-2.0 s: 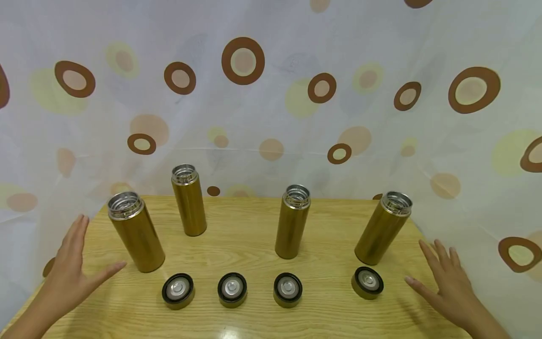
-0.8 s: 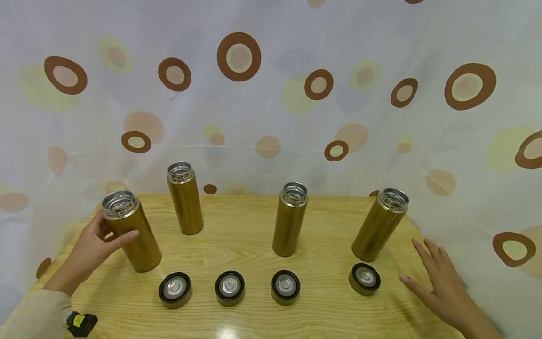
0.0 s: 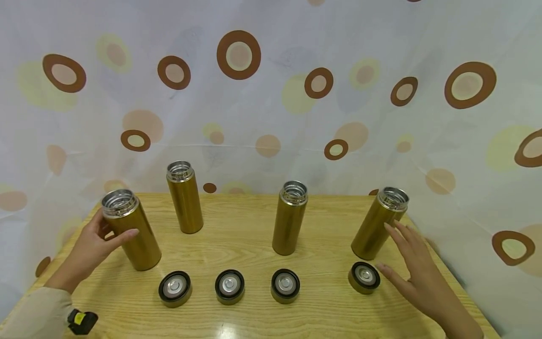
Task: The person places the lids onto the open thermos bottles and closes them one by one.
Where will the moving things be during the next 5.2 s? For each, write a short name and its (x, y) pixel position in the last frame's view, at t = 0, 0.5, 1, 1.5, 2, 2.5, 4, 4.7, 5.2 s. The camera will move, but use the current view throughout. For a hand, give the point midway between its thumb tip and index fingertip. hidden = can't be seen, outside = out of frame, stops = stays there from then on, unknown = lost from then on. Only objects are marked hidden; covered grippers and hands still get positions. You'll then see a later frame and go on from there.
right hand: (382, 243) (295, 235) (220, 253) (183, 276) (180, 280) (184, 284) (189, 286) stops

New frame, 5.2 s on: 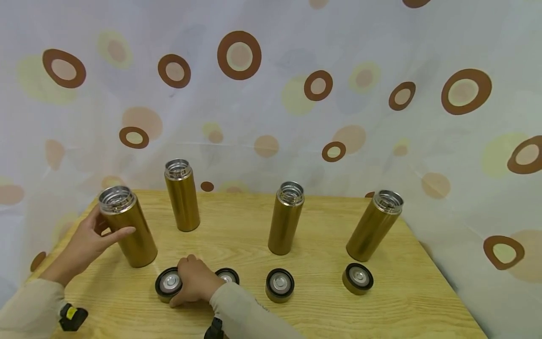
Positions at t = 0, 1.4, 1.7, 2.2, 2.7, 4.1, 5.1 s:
gold thermos lid with black rim: (169, 284) (173, 214) (168, 204) (145, 194) (128, 193) (111, 193) (106, 195)
right hand: (184, 285) (182, 211) (175, 198) (156, 191) (138, 192) (119, 193) (115, 195)

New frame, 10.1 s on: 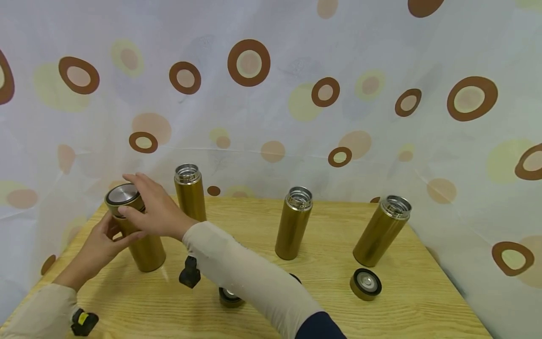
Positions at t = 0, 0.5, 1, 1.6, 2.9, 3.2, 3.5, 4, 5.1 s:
right hand: (134, 190) (134, 195) (140, 197) (133, 193) (133, 197) (129, 201) (132, 202) (137, 201) (135, 199)

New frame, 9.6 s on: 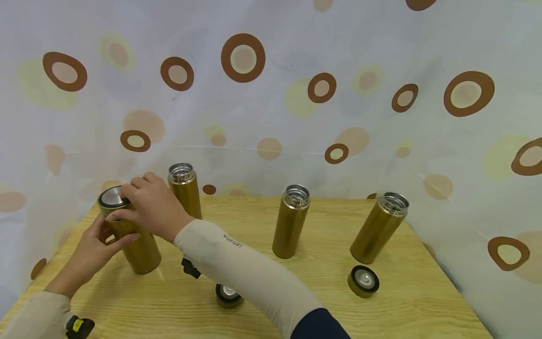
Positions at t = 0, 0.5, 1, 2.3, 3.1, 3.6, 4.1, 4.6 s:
right hand: (132, 208) (124, 199) (121, 204) (120, 204) (125, 206) (126, 207) (125, 203) (122, 203)

